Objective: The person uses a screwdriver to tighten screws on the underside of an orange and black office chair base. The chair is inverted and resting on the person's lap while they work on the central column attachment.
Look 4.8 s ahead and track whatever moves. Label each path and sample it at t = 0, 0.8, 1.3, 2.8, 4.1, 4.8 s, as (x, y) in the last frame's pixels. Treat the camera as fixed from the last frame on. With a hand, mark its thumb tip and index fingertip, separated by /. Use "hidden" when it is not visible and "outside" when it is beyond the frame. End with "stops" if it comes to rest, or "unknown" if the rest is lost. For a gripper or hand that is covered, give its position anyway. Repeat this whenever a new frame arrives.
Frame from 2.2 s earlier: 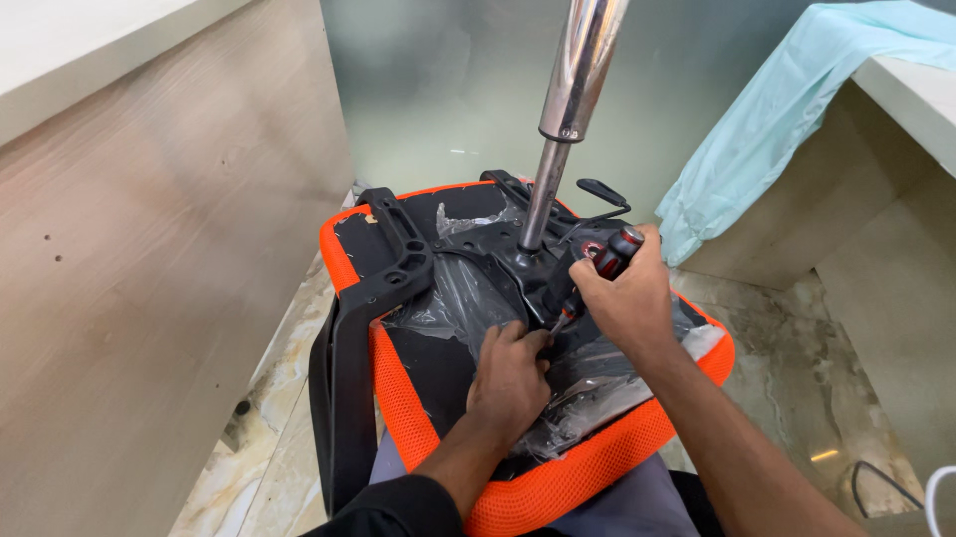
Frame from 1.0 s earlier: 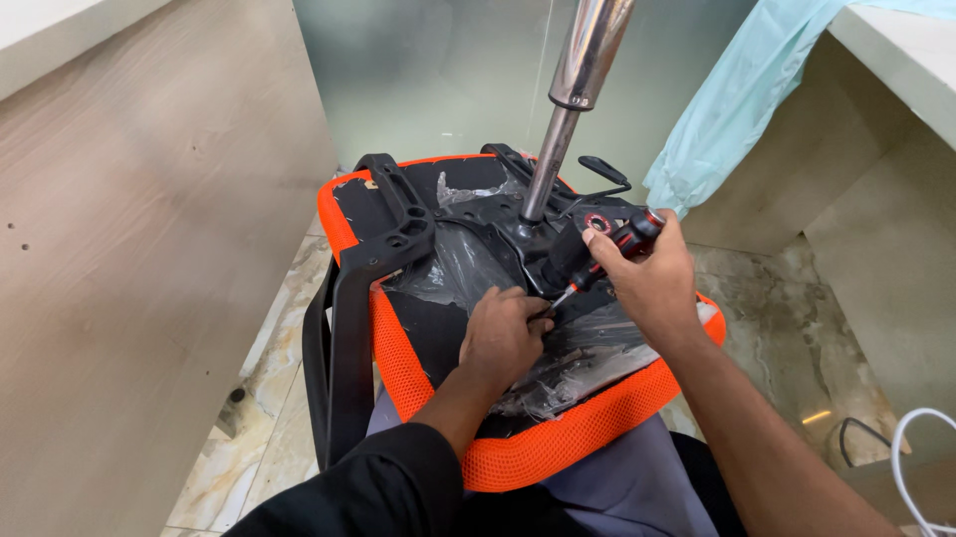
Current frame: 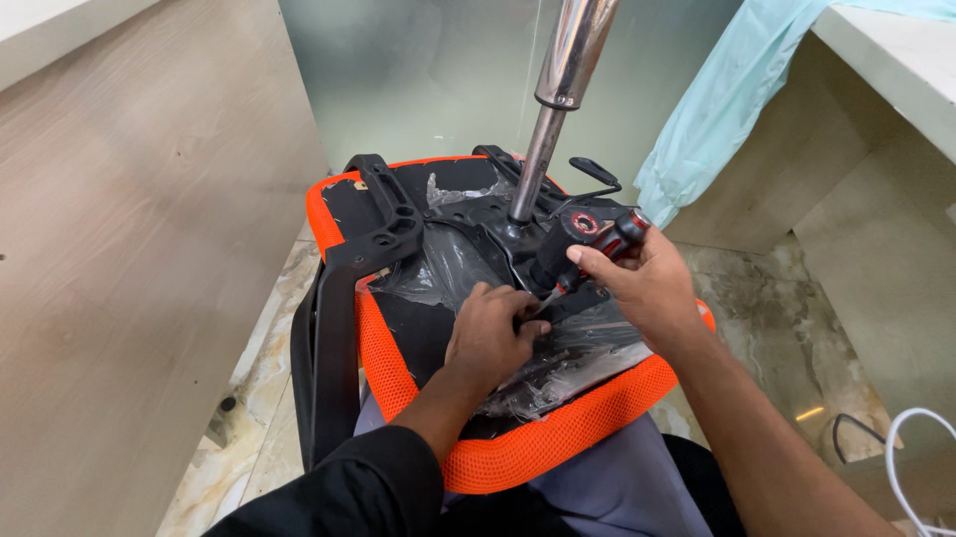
right hand: (577, 252)/(592, 233) (587, 243)/(607, 236) (587, 240)/(614, 235) (586, 245)/(614, 230) (584, 243)/(609, 234) (603, 248)/(612, 208)

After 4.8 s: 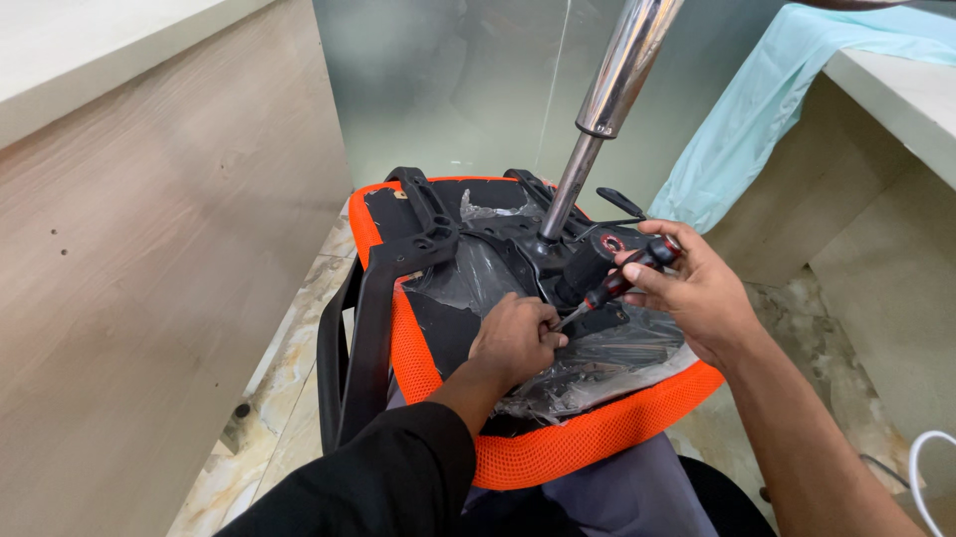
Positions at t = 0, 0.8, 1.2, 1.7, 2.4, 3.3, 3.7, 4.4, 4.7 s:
right hand: (629, 265)/(637, 229) (621, 262)/(645, 245) (634, 262)/(656, 271) (630, 256)/(657, 264) (640, 274)/(650, 247) (631, 255)/(658, 265) (634, 250)/(654, 261) (631, 257)/(654, 268) (634, 263)/(648, 243)

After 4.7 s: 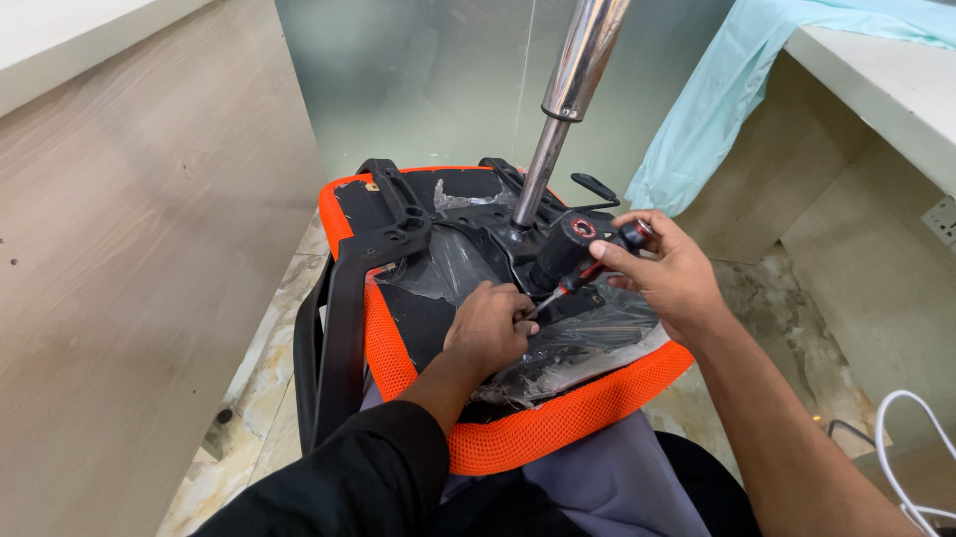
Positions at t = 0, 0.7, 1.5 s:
right hand: (600, 248)/(613, 228) (601, 243)/(618, 248) (598, 249)/(609, 239)

